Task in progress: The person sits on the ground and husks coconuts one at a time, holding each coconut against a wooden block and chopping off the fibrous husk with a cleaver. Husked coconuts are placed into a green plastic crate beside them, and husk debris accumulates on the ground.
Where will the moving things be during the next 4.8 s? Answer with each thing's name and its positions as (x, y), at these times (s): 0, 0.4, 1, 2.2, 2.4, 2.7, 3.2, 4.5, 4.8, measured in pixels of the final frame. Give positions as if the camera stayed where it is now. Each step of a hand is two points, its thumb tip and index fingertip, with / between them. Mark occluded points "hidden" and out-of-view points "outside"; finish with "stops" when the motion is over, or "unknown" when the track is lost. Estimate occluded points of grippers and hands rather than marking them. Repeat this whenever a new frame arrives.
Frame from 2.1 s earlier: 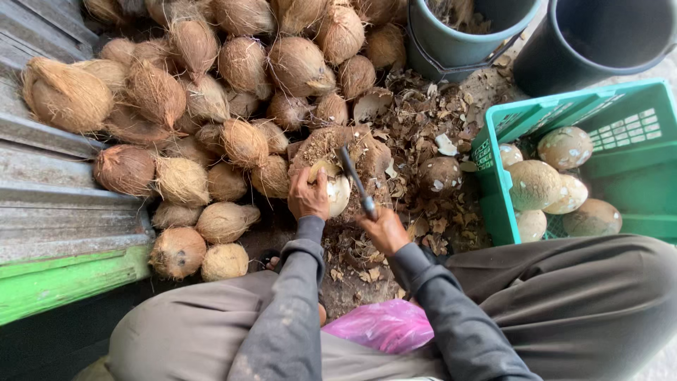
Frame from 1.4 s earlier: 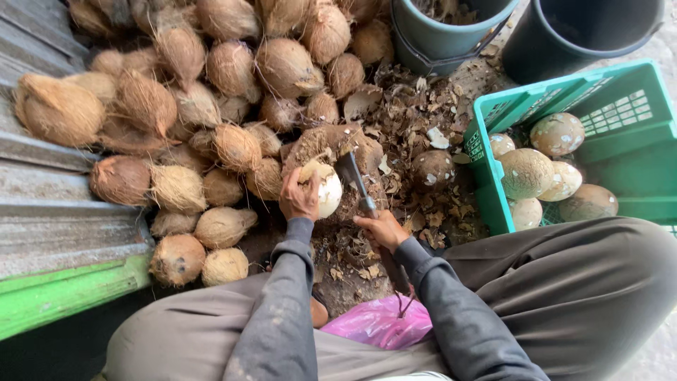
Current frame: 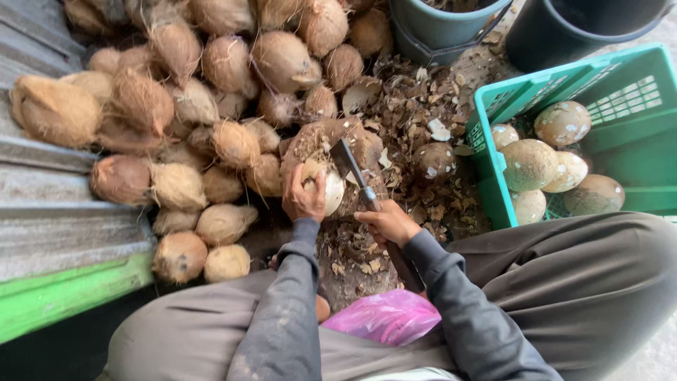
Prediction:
long-handled cleaver: (369, 198) (364, 207) (362, 208) (365, 200) (369, 202) (366, 206) (378, 182) (392, 176) (364, 211)
left hand: (320, 170)/(304, 162) (319, 171)/(307, 165) (322, 172)/(301, 163) (318, 168)/(299, 175) (318, 165)/(299, 166) (322, 170)/(303, 171) (324, 168)/(307, 163) (320, 167)/(309, 163) (320, 172)/(307, 168)
right hand: (357, 216)/(370, 222) (351, 224)/(363, 233) (350, 221)/(358, 229) (361, 211)/(369, 222) (358, 214)/(370, 225) (360, 219)/(369, 230) (363, 203)/(370, 214) (375, 191)/(387, 203) (351, 223)/(361, 230)

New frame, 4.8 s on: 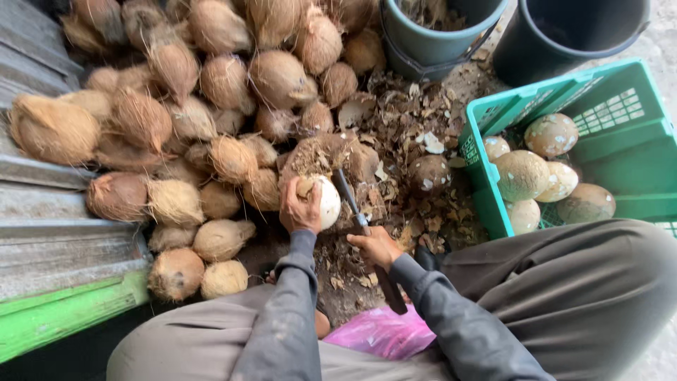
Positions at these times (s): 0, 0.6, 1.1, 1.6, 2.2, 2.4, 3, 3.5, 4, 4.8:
pale partly husked coconut: (318, 202) (315, 198) (317, 198) (319, 196) (315, 196) (316, 197) (314, 202) (304, 195) (309, 191) (314, 197)
long-handled cleaver: (361, 221) (361, 218) (358, 215) (367, 209) (369, 204) (372, 198) (355, 226) (378, 187) (355, 218) (355, 215)
left hand: (316, 182)/(303, 179) (302, 175)/(295, 181) (310, 178)/(294, 178) (327, 184)/(304, 176) (314, 179)/(297, 173) (309, 174)/(295, 176) (308, 172)/(290, 172) (281, 174)/(282, 177) (295, 167)/(288, 178) (298, 176)/(291, 182)
right hand: (348, 233)/(358, 240) (348, 233)/(360, 241) (347, 229)/(356, 237) (356, 227)/(374, 231) (353, 220)/(362, 228) (352, 215)/(358, 224) (343, 237)/(353, 244) (365, 201)/(374, 211) (346, 234)/(358, 241) (353, 226)/(361, 233)

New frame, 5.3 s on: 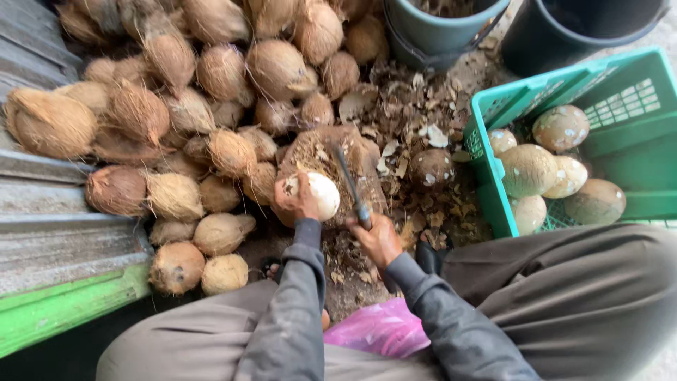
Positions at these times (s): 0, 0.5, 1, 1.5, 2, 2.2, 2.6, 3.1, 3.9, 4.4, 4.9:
long-handled cleaver: (362, 212) (362, 207) (366, 202) (367, 204) (369, 203) (383, 182) (372, 195) (358, 207) (371, 190) (368, 202) (352, 207)
left hand: (310, 170)/(294, 177) (304, 175)/(292, 178) (308, 169)/(271, 173) (324, 175)/(295, 160) (308, 168)/(306, 175) (308, 167)/(300, 167) (308, 169)/(301, 171) (309, 171)/(303, 175) (310, 169)/(301, 171) (309, 170)/(297, 173) (306, 166)/(298, 173)
right hand: (350, 223)/(354, 227) (349, 227)/(359, 239) (356, 217)/(368, 220) (357, 217)/(366, 215) (355, 211)/(367, 223) (363, 201)/(370, 215) (358, 206)/(364, 219) (349, 213)/(357, 225) (357, 207)/(358, 215) (349, 212)/(358, 223) (340, 219)/(348, 227)

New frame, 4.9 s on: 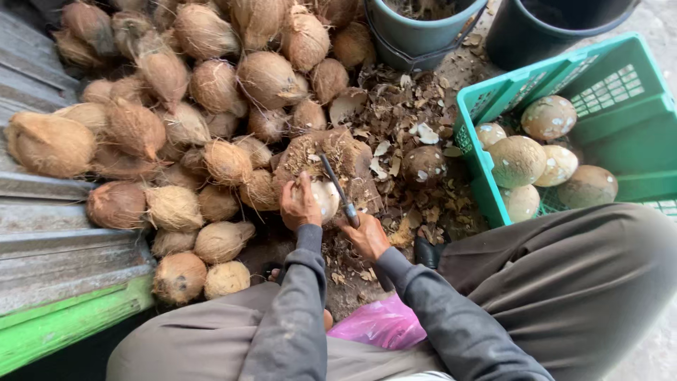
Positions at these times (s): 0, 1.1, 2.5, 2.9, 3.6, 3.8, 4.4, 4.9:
long-handled cleaver: (350, 211) (364, 212) (380, 190) (367, 194) (361, 210) (363, 212) (368, 195) (371, 197)
left hand: (303, 172)/(296, 180) (313, 182)/(303, 181) (337, 192)/(301, 165) (298, 176)/(288, 176) (308, 177)/(299, 180) (310, 180)/(303, 180) (313, 169)/(290, 165) (311, 175)/(304, 172)
right hand: (339, 223)/(348, 230) (354, 229)/(369, 237) (366, 207)/(374, 214) (354, 210)/(366, 217) (352, 224)/(361, 231) (355, 225)/(370, 232) (356, 214)/(366, 223) (357, 218)/(368, 230)

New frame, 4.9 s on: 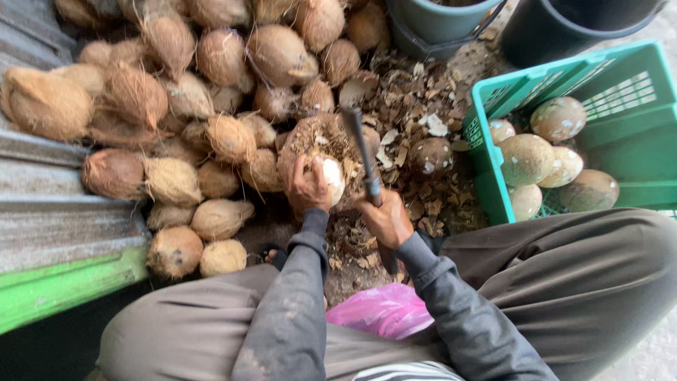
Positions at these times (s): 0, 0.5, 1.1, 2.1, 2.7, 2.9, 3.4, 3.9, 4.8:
long-handled cleaver: (372, 186) (378, 180) (374, 181) (361, 199) (370, 183) (359, 195) (366, 188) (372, 181) (371, 184)
left hand: (313, 160)/(305, 156) (310, 160)/(302, 157) (300, 152)/(296, 157) (304, 155)/(293, 164) (305, 154)/(295, 159) (313, 156)/(300, 160) (322, 164)/(310, 158) (318, 168)/(310, 159) (312, 165)/(304, 158)
right hand: (357, 205)/(367, 219) (360, 197)/(367, 209) (358, 197)/(367, 206) (353, 217)/(366, 224) (359, 202)/(366, 190) (348, 207)/(356, 204) (356, 202)/(363, 210) (359, 198)/(365, 210) (357, 201)/(358, 209)

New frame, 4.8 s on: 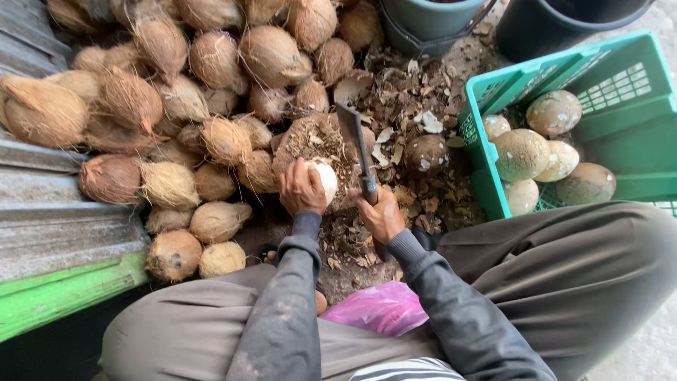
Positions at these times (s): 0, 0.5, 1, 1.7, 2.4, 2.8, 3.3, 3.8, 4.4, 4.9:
long-handled cleaver: (368, 182) (366, 179) (367, 182) (357, 199) (357, 197) (359, 198) (371, 191) (372, 186) (368, 181) (365, 189)
right hand: (355, 200)/(356, 208) (355, 196)/(365, 205) (356, 200)/(363, 205) (348, 215)/(361, 222) (351, 207)/(361, 216) (355, 205)/(361, 208) (357, 205)/(367, 217) (355, 201)/(365, 213) stops

